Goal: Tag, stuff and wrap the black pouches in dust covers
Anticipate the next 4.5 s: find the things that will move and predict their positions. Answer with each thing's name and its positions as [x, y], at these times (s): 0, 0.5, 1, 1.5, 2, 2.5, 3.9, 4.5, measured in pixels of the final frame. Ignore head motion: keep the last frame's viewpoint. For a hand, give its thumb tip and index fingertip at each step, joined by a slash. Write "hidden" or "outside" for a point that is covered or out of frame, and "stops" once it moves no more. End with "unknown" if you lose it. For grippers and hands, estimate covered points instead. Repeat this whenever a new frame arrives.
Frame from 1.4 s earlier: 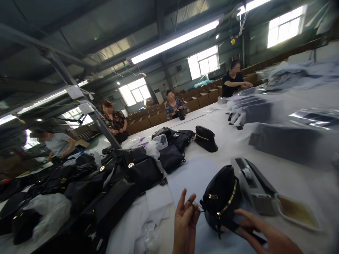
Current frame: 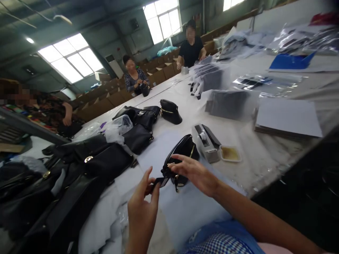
black pouch with gold zippers: [181, 161] [181, 170] [172, 174] [161, 179] stops
black hang tag: [158, 183] [122, 232] [139, 210] stops
small white tissue strip: [127, 182] [127, 182] [122, 186] [114, 182] [194, 184] [177, 202] [166, 203] [162, 197]
left hand: [159, 184]/[149, 169] [116, 239]/[108, 231] [121, 208]/[123, 195] [104, 201]/[111, 189] [162, 194]/[157, 188] [157, 204]/[156, 197] [160, 198]/[164, 199] [160, 202]/[157, 189]
right hand: [182, 169]/[173, 155] [180, 160]/[172, 148] unknown

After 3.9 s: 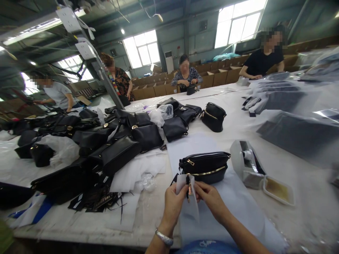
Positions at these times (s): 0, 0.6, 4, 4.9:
small white tissue strip: [188, 192] [185, 185] [184, 189] [186, 191]
piece of clear tape: hidden hidden [263, 182] [191, 180]
left hand: [188, 184]/[189, 187] [185, 187]/[184, 176] [190, 189]/[187, 188] [188, 193]/[189, 190]
right hand: [194, 185]/[189, 185] [189, 181]/[188, 188] [261, 186]/[259, 189] [190, 185]/[186, 188]

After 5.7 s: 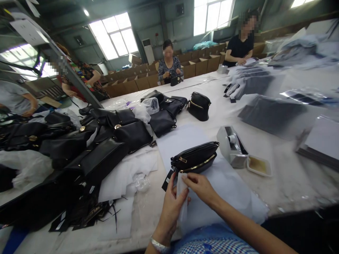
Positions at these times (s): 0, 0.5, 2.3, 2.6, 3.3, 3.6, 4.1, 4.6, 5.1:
piece of clear tape: hidden hidden hidden hidden [248, 160] [222, 177] [182, 199] hidden hidden
right hand: [184, 175]/[184, 184] [186, 211]/[188, 211] [239, 148]/[237, 151] unknown

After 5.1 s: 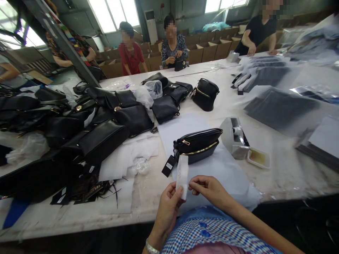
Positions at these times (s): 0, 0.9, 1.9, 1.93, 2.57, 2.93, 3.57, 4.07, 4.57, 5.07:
black pouch with gold zippers: [198, 146] [198, 146] [201, 151] [201, 151] [201, 165] [199, 159] [199, 162] stops
large white dust cover sheet: [204, 168] [204, 168] [204, 168] [204, 168] [204, 168] [204, 168] [204, 168] [187, 138] [187, 131] [196, 140]
left hand: [182, 187]/[184, 183] [186, 183]/[177, 173] [166, 173]/[176, 153] [165, 173]/[176, 153] [191, 173]/[178, 157] [190, 167]/[178, 154] [187, 169]/[182, 155] [187, 174]/[182, 159] unknown
right hand: [190, 184]/[188, 188] [182, 181]/[178, 180] [222, 148]/[212, 142] [223, 149]/[213, 143] [224, 169]/[220, 154] [228, 162]/[223, 154] [255, 147]/[253, 144] [189, 127]/[186, 122] [190, 123]/[189, 123] [209, 144]/[199, 143]

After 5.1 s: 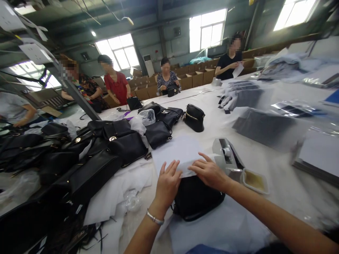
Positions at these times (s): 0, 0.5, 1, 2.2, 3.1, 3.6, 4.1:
large white dust cover sheet: [185, 166] [193, 181] [203, 216] [216, 228] [196, 183] [193, 180] [192, 177]
left hand: [179, 176]/[183, 172] [189, 194]/[190, 184] [194, 203]/[193, 188] [194, 199]/[192, 186] [186, 181]/[184, 186] [184, 180]/[184, 184] [183, 175]/[181, 180]
right hand: [197, 170]/[188, 169] [204, 184]/[195, 181] outside/[223, 248] [228, 198]/[224, 196] [209, 165]/[209, 166] [198, 172]/[195, 171] [194, 169]/[195, 169]

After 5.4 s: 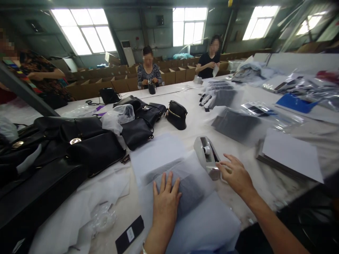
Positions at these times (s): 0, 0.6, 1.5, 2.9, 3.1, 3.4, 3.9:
large white dust cover sheet: [180, 189] [178, 189] [175, 189] hidden hidden [170, 179] [177, 188]
piece of clear tape: hidden [217, 168] [221, 174] hidden hidden hidden hidden
right hand: [218, 163]/[219, 164] [219, 167]/[217, 168] [221, 180]/[219, 183] unknown

